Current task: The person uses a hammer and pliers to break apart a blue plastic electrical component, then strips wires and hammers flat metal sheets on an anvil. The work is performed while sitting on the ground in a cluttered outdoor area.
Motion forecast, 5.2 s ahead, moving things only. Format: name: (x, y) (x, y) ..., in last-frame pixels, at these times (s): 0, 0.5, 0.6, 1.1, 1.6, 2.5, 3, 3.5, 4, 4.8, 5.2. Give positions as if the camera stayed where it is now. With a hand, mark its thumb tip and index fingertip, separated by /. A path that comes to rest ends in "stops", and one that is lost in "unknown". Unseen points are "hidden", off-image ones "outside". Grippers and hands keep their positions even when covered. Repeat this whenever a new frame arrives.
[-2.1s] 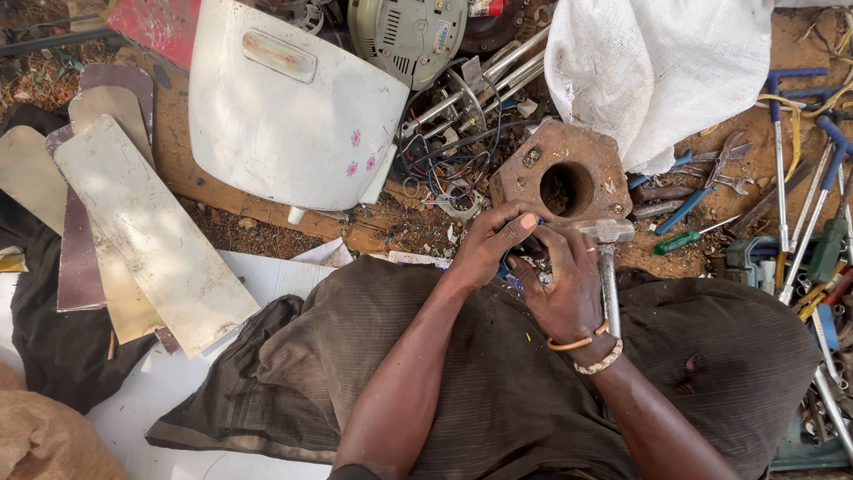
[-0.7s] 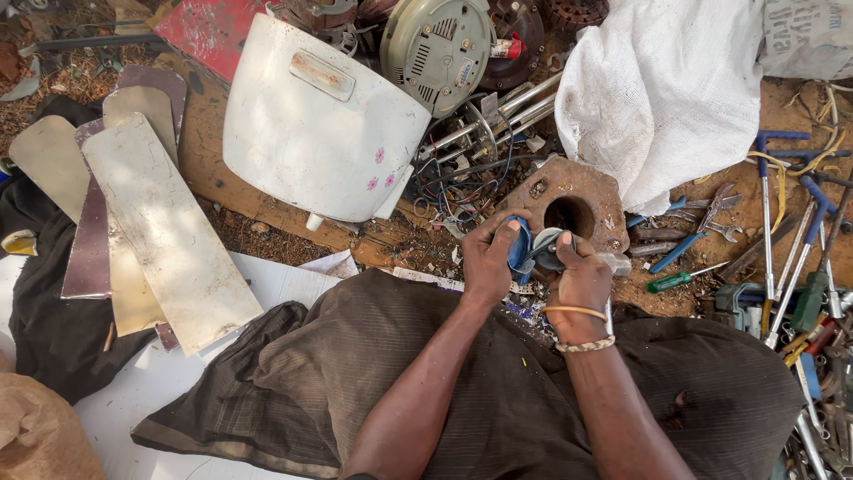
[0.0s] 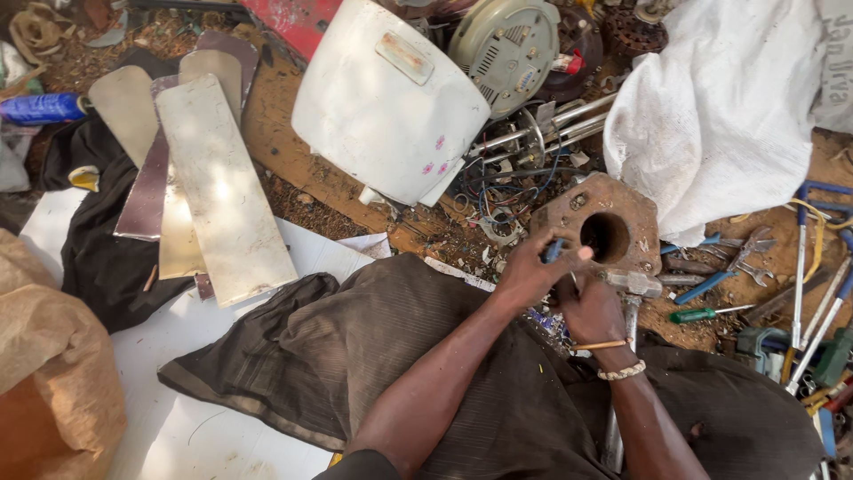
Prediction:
blue plastic housing: (553, 251) (565, 249) (517, 210) (536, 236) (507, 253) hidden hidden hidden hidden hidden hidden
round grey metal disc: (591, 291) (601, 317) (603, 325) outside hidden hidden hidden hidden hidden hidden hidden
steel-handled hammer: (630, 333) (630, 333) (630, 333) (630, 333) (630, 333) (630, 333) (630, 333) (630, 333) (614, 351) (624, 360) (624, 360)
grey cable with coloured wires: (500, 193) (500, 193) (500, 193) (500, 193) (500, 193) (500, 193) (500, 193) (500, 193) (464, 188) (508, 352) (506, 348)
white electrical plug: hidden hidden hidden hidden hidden hidden hidden hidden hidden (669, 340) (640, 302)
left hand: (583, 254)/(574, 247) (574, 255)/(566, 238) (547, 229)/(541, 212) (554, 240)/(551, 228) (491, 222)/(510, 230) outside (562, 387)/(562, 373) (507, 209)/(499, 197) (480, 198)/(470, 197) (493, 300)/(510, 304) (504, 308)/(508, 316)
right hand: (560, 285)/(563, 284) (573, 302)/(585, 303) (607, 329)/(603, 311) (490, 475)/(488, 390) (621, 391)/(607, 382) unknown

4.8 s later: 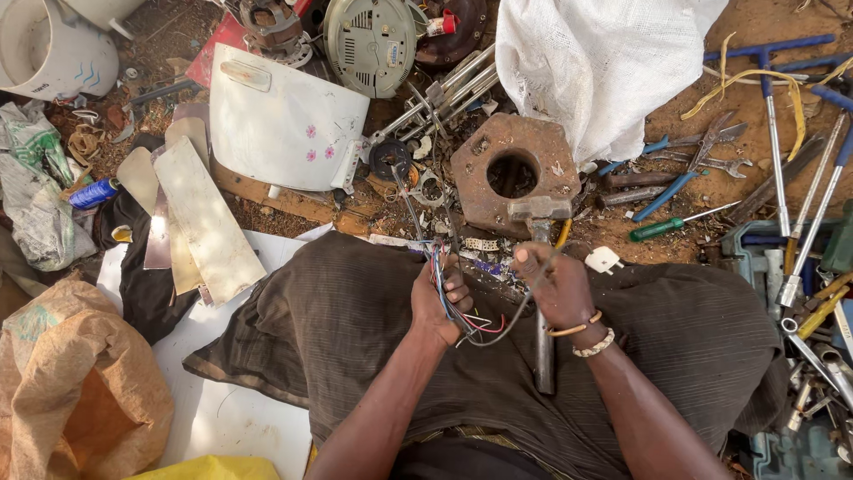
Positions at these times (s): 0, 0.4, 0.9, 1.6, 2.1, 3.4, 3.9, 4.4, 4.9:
steel-handled hammer: (542, 284) (542, 284) (542, 284) (542, 284) (542, 284) (562, 289) (562, 291) (558, 293) (526, 256)
grey cable with coloured wires: (456, 304) (447, 300) (458, 419) (440, 392) (336, 211) stops
white electrical plug: (604, 260) (568, 229) (543, 224) (552, 240) (505, 256) (501, 217) (506, 233) (495, 203) (497, 209)
left hand: (439, 260)/(453, 260) (435, 263)/(442, 270) (443, 415)/(432, 407) (412, 410)/(402, 404) (390, 254)/(376, 230) (485, 224)/(488, 213) (489, 236)/(494, 222) (485, 216)/(486, 200) (497, 220)/(492, 208)
right hand: (519, 254)/(522, 246) (533, 248)/(526, 238) (569, 228)/(534, 232) (553, 245)/(540, 239) (509, 265)/(508, 249) (555, 260)/(547, 262) (540, 264)/(546, 260) (539, 264)/(541, 269) (509, 249)/(532, 233)

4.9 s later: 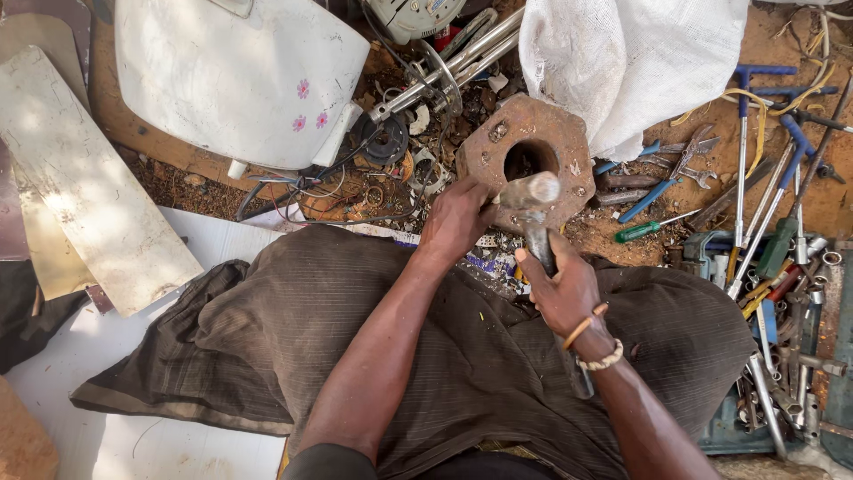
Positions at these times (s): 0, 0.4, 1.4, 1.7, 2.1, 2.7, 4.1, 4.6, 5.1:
steel-handled hammer: (544, 260) (544, 260) (584, 256) (580, 259) (561, 291) stops
white electrical plug: (496, 199) (496, 198) (506, 197) (503, 197) (523, 230) (522, 252) hidden hidden (817, 380)
thin black cord with metal plug pins: hidden hidden hidden hidden hidden hidden (489, 305) (480, 317) (508, 306)
left hand: (495, 211)/(490, 197) (494, 211)/(486, 199) (492, 212)/(484, 203) (491, 210)/(484, 198) (508, 237)/(509, 219) (525, 244)/(527, 235) (441, 198)/(440, 200) (472, 259)/(468, 241) (778, 410)/(794, 345)
right hand: (528, 252)/(542, 232) (541, 249)/(545, 231) (564, 250)/(575, 225) (570, 250)/(558, 244) (562, 247)/(568, 228) (540, 249)/(543, 238) (513, 314)/(511, 304) (494, 321)/(493, 315) (469, 305)/(468, 297)

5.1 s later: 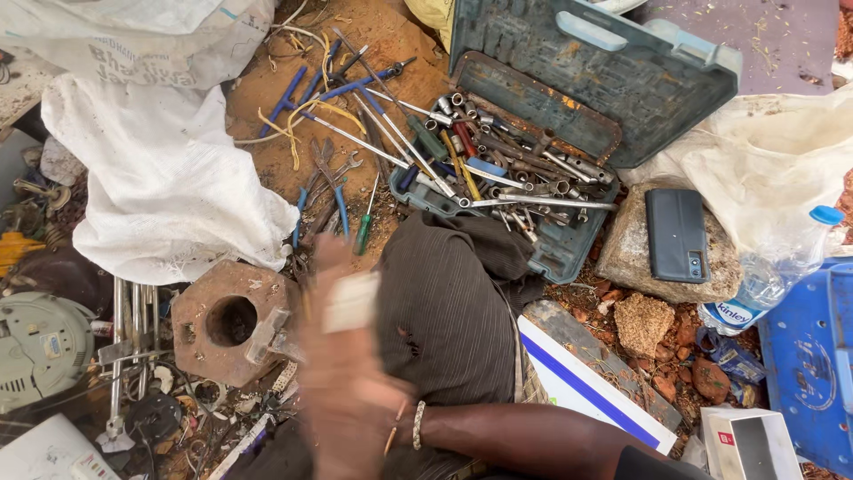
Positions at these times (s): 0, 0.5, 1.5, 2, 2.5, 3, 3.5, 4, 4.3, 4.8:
yellow-handled pliers: (321, 329) (321, 329) (321, 329) (325, 309) (330, 296) (248, 255) (242, 309) (225, 363) (227, 342) (236, 355)
thin black cord with metal plug pins: (329, 402) (326, 377) (295, 371) (318, 411) (318, 411) (318, 411) (303, 390) (303, 379) (292, 354) (303, 348)
left hand: (329, 365)/(307, 311) (300, 394)/(295, 377) (293, 386)/(290, 375) outside outside outside (304, 394)/(297, 382) (298, 396)/(279, 385) outside outside
right hand: (325, 425)/(319, 421) (345, 360)/(343, 352) (333, 295)/(341, 270) (338, 293)/(332, 258) (342, 270)/(338, 257) (318, 235)/(299, 206) (306, 296)/(288, 279) (291, 380)/(280, 355) (285, 349)/(275, 321) (298, 342)/(284, 307)

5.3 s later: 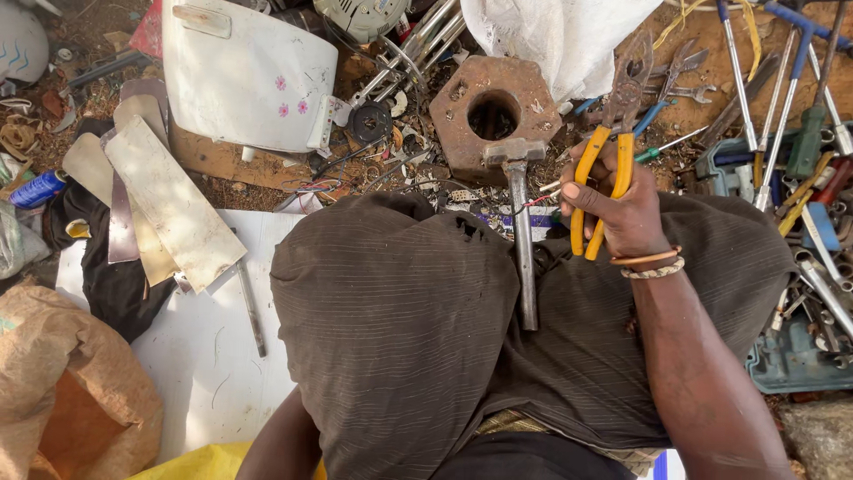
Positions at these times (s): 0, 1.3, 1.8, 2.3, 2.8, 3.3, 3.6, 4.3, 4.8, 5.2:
yellow-handled pliers: (612, 144) (583, 146) (580, 152) (548, 156) (504, 224) (507, 233) (511, 228) (518, 230) (480, 242) (480, 242)
thin black cord with metal plug pins: (544, 195) (525, 200) (524, 196) (496, 201) (452, 173) (461, 171) (450, 176) (465, 185) (466, 193) (470, 195)
left hand: (376, 303)/(386, 303) (216, 276)/(211, 261) (465, 218)/(457, 221) (493, 204)/(501, 201) (441, 175)/(449, 167) (451, 179)/(457, 168) (449, 174)/(458, 180) (452, 177)/(463, 184) (469, 191)/(470, 192) (468, 191)/(472, 194)
right hand: (567, 190)/(575, 153) (544, 190)/(551, 155) (540, 190)/(550, 161) (514, 194)/(520, 168) (502, 234)/(495, 227) (502, 246)/(500, 232) (510, 251)/(520, 225) (505, 232)/(511, 227) (476, 201)/(472, 205) (477, 205)/(475, 202)

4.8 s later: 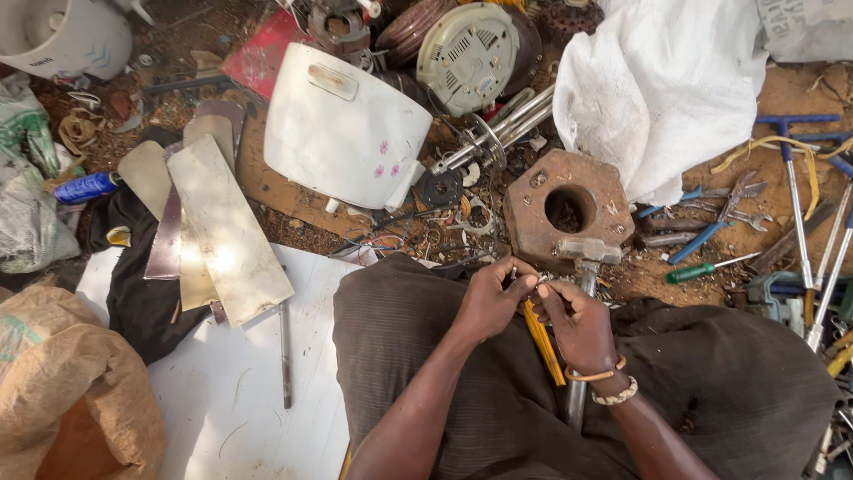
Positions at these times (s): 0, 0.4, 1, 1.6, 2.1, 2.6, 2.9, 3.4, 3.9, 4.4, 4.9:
yellow-handled pliers: (538, 333) (538, 333) (538, 333) (538, 333) (538, 333) (538, 333) (538, 333) (538, 333) (538, 333) (521, 306) (559, 365)
thin black cord with metal plug pins: (528, 277) (528, 277) (528, 278) (531, 281) (534, 285) (527, 281) (531, 288) (513, 273) (494, 259) (506, 262) (518, 263)
left hand: (536, 279)/(535, 279) (531, 276)/(533, 278) (531, 278)/(532, 278) (534, 281)/(534, 279) (541, 285)/(541, 286) (531, 285)/(533, 282) (535, 293)/(538, 278) (484, 269)/(482, 259) (489, 265)/(491, 250) (506, 267)/(513, 247) (513, 265)/(513, 246)
right hand: (542, 290)/(533, 291) (535, 290)/(530, 285) (533, 292)/(530, 287) (537, 295)/(538, 286) (554, 289)/(547, 278) (639, 272)/(628, 263) (604, 331)/(592, 318) outside (714, 421)/(715, 422) (508, 350)/(518, 303) (549, 390)/(541, 342)

